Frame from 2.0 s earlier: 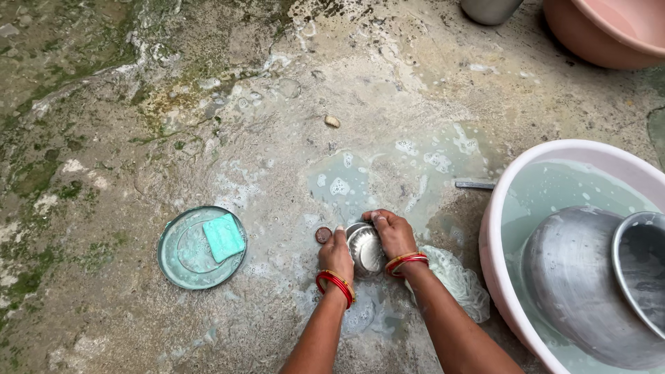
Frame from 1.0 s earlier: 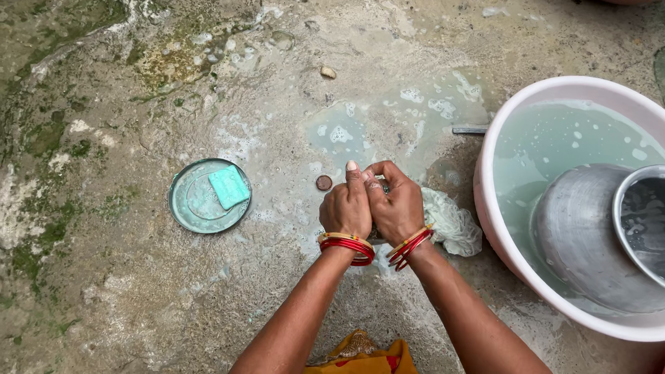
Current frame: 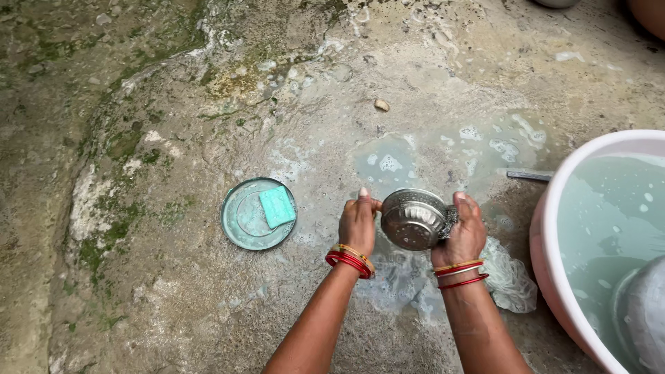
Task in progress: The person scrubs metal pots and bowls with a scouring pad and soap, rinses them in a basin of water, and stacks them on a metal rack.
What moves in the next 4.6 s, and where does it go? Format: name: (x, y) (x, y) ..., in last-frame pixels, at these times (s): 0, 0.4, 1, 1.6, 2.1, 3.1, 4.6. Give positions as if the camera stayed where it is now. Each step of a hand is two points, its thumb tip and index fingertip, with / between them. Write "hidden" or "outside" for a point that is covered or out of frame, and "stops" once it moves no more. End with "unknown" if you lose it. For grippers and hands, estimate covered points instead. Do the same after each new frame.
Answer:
small ribbed steel bowl: (414, 219) (407, 199) (407, 199) (407, 199) (407, 199) (407, 199) (410, 209)
steel wool scouring pad: (449, 220) (407, 235) (294, 227) (418, 258) (413, 232) (406, 190) (398, 221)
turquoise soap bar: (276, 207) (275, 208) (226, 186) (449, 136) (277, 196) (220, 210) (297, 179)
round metal lid: (258, 214) (258, 214) (260, 212) (412, 201) (279, 219) (272, 218) (272, 218)
left hand: (363, 192)/(370, 204) (285, 228)/(270, 181) (236, 180)/(225, 165) (448, 129)/(443, 110) (278, 180)/(275, 175) (269, 200)/(259, 196) (389, 210)/(402, 202)
right hand: (456, 194)/(451, 196) (405, 214)/(408, 214) (277, 249)/(281, 235) (420, 228)/(416, 231) (300, 248)/(304, 230) (380, 208)/(398, 185) (393, 253)/(383, 230)

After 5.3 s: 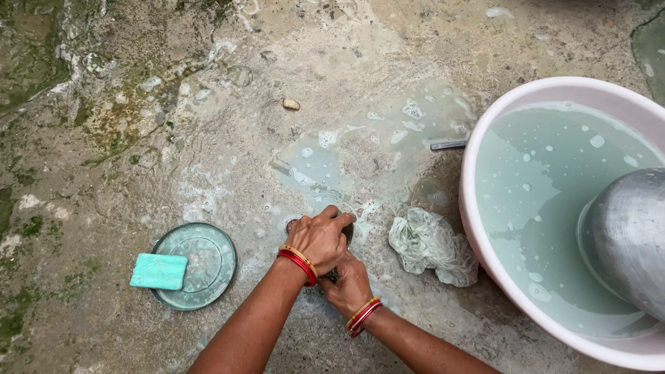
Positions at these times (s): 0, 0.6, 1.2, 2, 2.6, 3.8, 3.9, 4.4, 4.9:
small ribbed steel bowl: (343, 236) (344, 255) (353, 242) (347, 243) (351, 244) (342, 242) (343, 248) (343, 247) (346, 256)
steel wool scouring pad: (330, 274) (335, 287) (335, 280) (336, 277) (337, 287) (398, 242) (411, 250) (382, 243) (357, 218)
crumpled pale green rag: (432, 246) (432, 246) (432, 246) (432, 246) (432, 246) (437, 238) (431, 237) (455, 250) (378, 194)
left hand: (338, 244)/(348, 228) (332, 249)/(345, 232) (339, 242)/(357, 228) (336, 240)/(355, 230) (342, 244)/(355, 232) (319, 240)/(342, 218) (317, 242)/(340, 218) (331, 240)/(337, 221) (338, 224)/(336, 222)
right hand: (323, 284)/(320, 270) (343, 295)/(332, 278) (328, 286)/(328, 267) (334, 286)/(332, 262) (320, 283)/(322, 272) (417, 264)/(415, 230) (429, 265)/(429, 231) (416, 247)/(399, 225) (365, 226)/(370, 200)

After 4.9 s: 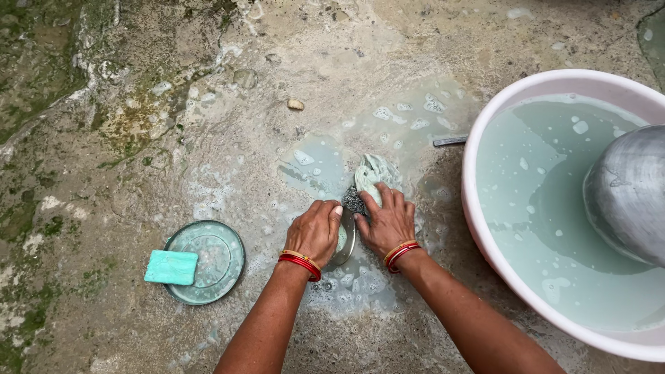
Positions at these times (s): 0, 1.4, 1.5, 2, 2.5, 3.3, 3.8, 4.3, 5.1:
small ribbed steel bowl: (344, 237) (362, 226) (354, 244) (354, 249) (346, 242) (341, 254) (345, 239) (405, 203) (411, 166)
steel wool scouring pad: (355, 202) hidden hidden hidden hidden hidden (346, 273) hidden hidden
crumpled pale green rag: (375, 177) (367, 228) hidden hidden hidden hidden (363, 296) (494, 185) (494, 185)
left hand: (336, 206)/(335, 205) (369, 233)/(358, 220) (370, 222)/(356, 220) (366, 209)/(357, 211) (358, 207)/(352, 205) (354, 212)/(346, 212) (349, 229)/(346, 218) (387, 229)/(403, 208) (384, 136)/(393, 152)
right hand: (363, 209)/(368, 183) (338, 264)/(336, 256) (342, 261)/(335, 250) (331, 242)/(340, 243) (338, 239)/(335, 234) (336, 248)/(335, 244) (342, 243)/(339, 249) (546, 211)/(535, 207) (506, 158)/(488, 160)

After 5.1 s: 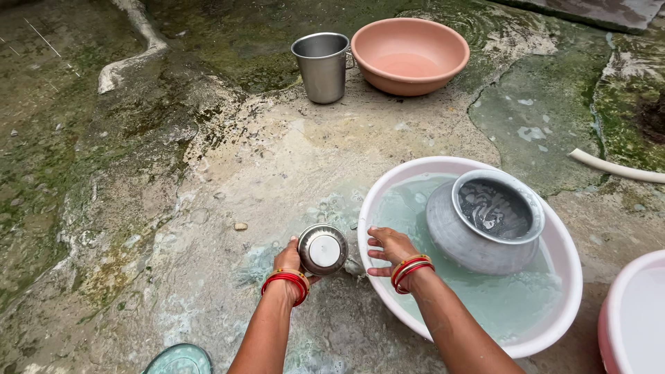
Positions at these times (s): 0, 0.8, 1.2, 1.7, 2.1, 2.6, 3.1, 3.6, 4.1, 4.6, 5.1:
small ribbed steel bowl: (322, 249) (394, 247) (437, 246) (477, 230) (473, 246) (473, 253) (472, 234) (453, 266) (501, 294) outside outside
round aluminium pot: (485, 223) (485, 223) (485, 223) (485, 223) (485, 223) (485, 223) (485, 223) (485, 223) (485, 223) (489, 205) (428, 229)
left hand: (295, 234)/(308, 243) (438, 280)/(429, 278) (403, 219)/(420, 229) (451, 203)/(460, 196) (450, 225)/(455, 216) (450, 231)/(454, 224) (443, 199)/(456, 215) (428, 242)/(434, 259) (448, 279)/(448, 271) (504, 254)/(496, 235) (483, 258)/(465, 237)
right hand: (371, 228)/(367, 232) (443, 260)/(452, 259) (452, 239)/(430, 238) (536, 259)/(518, 254) (488, 317)/(491, 311) (489, 270)/(491, 273) (449, 264)/(439, 247) (449, 298)/(444, 290) (518, 285)/(505, 282) outside (499, 293)/(498, 283)

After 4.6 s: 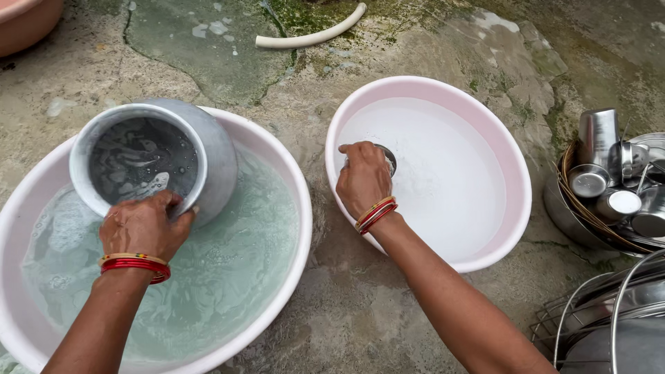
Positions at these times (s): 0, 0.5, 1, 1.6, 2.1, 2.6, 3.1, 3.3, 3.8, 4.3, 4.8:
small ribbed steel bowl: (382, 162) (375, 127) stops
round aluminium pot: (154, 164) (133, 225) (165, 178) (163, 182) (141, 248) (161, 258) (163, 240) (125, 259) (138, 265) (140, 252) (82, 250)
left hand: (193, 214)/(177, 197) (204, 216)/(177, 204) (207, 254)/(178, 225) (183, 239)/(175, 222) (61, 254)/(101, 259) (42, 246)/(102, 224) (190, 298)/(131, 206) (177, 291)/(146, 224) (137, 320)/(135, 207) (163, 288)/(67, 203) (35, 269)/(93, 274)
right hand: (344, 168)/(338, 154) (239, 237)/(237, 225) (238, 225)/(243, 211) (246, 224)/(250, 222) (156, 216)/(177, 182) (215, 182)/(201, 213) (208, 194)/(220, 210) (176, 216)/(192, 214) (183, 266)/(200, 259) (155, 266)/(168, 267) (64, 281)/(43, 245)

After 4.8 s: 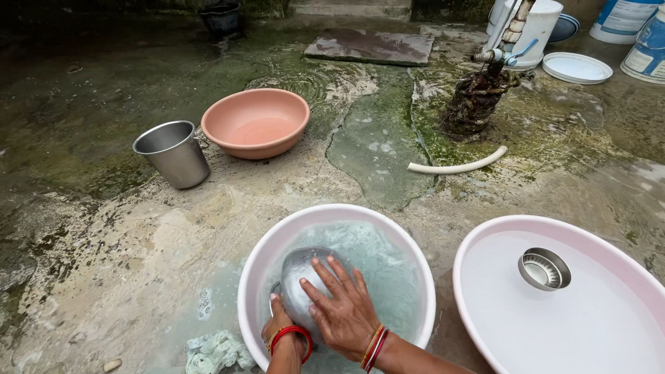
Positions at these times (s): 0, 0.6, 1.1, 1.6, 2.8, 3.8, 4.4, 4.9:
small ribbed steel bowl: (544, 269) (544, 269) (544, 269) (544, 269) (544, 269) hidden (553, 343) outside
round aluminium pot: (312, 284) (315, 249) (336, 227) (347, 223) (341, 224) (508, 265) (529, 262) (578, 278)
left hand: (276, 286)/(294, 302) (284, 272)/(298, 269) (301, 250)/(312, 250) (304, 251)/(319, 253) (293, 244)/(312, 251) (523, 302)/(528, 282) (497, 299)/(503, 295) (553, 300)/(579, 308)
right hand: (317, 300)/(310, 274) (369, 226)/(372, 221) (402, 207)/(401, 203) (409, 210)/(409, 207) (450, 278)/(453, 270) (556, 322)/(566, 284) (531, 364)/(536, 349) outside

